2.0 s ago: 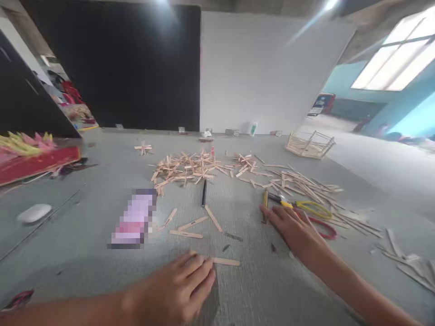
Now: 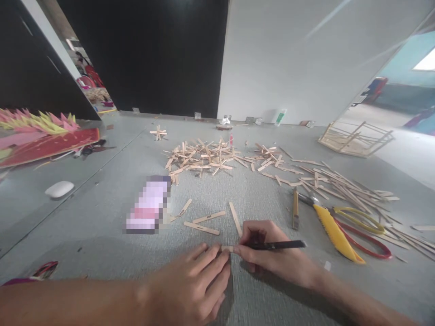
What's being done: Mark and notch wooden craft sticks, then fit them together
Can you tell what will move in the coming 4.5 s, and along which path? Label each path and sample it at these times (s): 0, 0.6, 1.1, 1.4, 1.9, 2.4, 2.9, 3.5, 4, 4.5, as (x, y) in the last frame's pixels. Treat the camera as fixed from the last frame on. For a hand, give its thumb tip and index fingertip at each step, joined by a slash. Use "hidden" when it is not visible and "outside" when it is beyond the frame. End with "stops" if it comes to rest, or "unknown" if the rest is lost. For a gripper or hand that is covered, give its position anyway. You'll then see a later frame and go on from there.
wooden craft stick: (230, 249) (229, 249) (234, 253) (234, 253) (236, 258) (234, 259) (231, 253) (228, 248) stops
right hand: (232, 250)/(248, 253) (233, 243)/(251, 256) (231, 239)/(252, 256) (232, 237)/(251, 254) (232, 241)/(251, 257) (232, 251)/(250, 256) (233, 242)/(256, 255) stops

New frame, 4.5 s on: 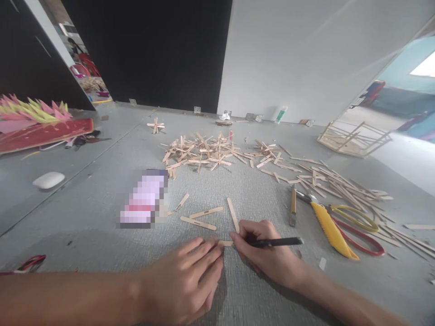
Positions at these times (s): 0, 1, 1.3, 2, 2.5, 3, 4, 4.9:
left hand: (216, 285)/(225, 261) (216, 282)/(225, 261) (216, 283)/(226, 261) (215, 284)/(226, 261) (215, 283)/(226, 260) (215, 294)/(222, 270) (215, 291)/(224, 267) (216, 285)/(225, 261)

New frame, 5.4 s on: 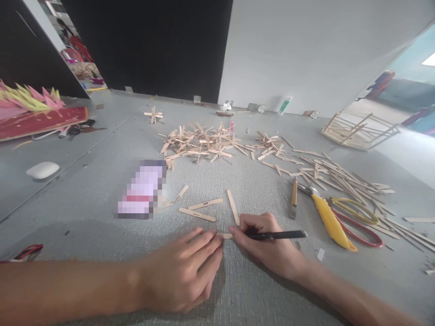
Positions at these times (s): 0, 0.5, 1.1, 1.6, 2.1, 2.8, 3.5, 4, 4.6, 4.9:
black pen: (274, 235) (273, 237) (275, 235) (275, 235) (276, 218) (278, 220) (275, 241) (275, 238) stops
left hand: (214, 273)/(223, 252) (215, 273)/(224, 251) (215, 276)/(223, 252) (214, 275)/(223, 251) (213, 279)/(222, 255) (215, 292)/(217, 270) (217, 281)/(224, 256) stops
right hand: (230, 229)/(254, 242) (230, 230)/(254, 242) (233, 229)/(254, 243) (231, 230)/(253, 244) (237, 217)/(254, 235) (236, 217)/(255, 234) (230, 235)/(251, 249) stops

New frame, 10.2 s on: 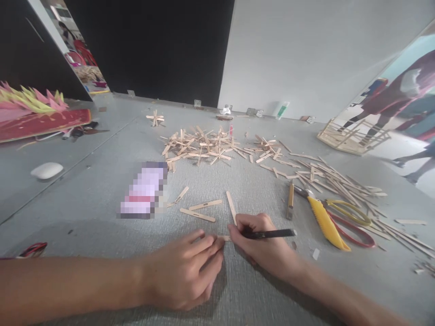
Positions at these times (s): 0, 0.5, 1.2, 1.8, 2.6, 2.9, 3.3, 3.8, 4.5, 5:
black pen: (268, 234) (270, 234) (267, 235) (270, 232) (269, 233) (268, 234) (267, 234) (275, 222) (275, 226) (276, 226)
left hand: (216, 277)/(223, 255) (217, 276)/(224, 256) (216, 276)/(223, 255) (215, 276)/(224, 256) (215, 274)/(224, 255) (215, 274)/(225, 255) (215, 273)/(222, 255) (216, 277)/(223, 255) (212, 244)/(214, 242) (205, 226)/(211, 226)
right hand: (229, 227)/(251, 240) (227, 226)/(245, 243) (228, 230)/(252, 241) (230, 224)/(247, 243) (227, 228)/(249, 245) (227, 227)/(250, 243) (227, 228)/(250, 242) (233, 219)/(249, 238) stops

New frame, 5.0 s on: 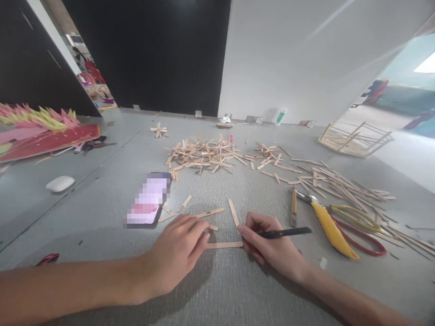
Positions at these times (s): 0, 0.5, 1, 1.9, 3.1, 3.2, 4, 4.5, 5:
black pen: (278, 234) (273, 245) (268, 243) (267, 241) (272, 221) (271, 223) (273, 250) (270, 241) (268, 239)
left hand: (207, 235)/(214, 235) (215, 273)/(226, 257) (216, 276)/(224, 261) (212, 277)/(219, 261) (213, 286)/(218, 270) (214, 285)/(218, 271) (218, 280)/(225, 262) (217, 278)/(226, 257) (217, 277)/(225, 258)
right hand: (234, 229)/(250, 243) (229, 235)/(243, 249) (228, 235)/(249, 249) (228, 238)/(249, 248) (237, 216)/(252, 233) (236, 219)/(251, 235) (232, 241)/(250, 254) (228, 239)/(247, 250) (227, 237)/(245, 249)

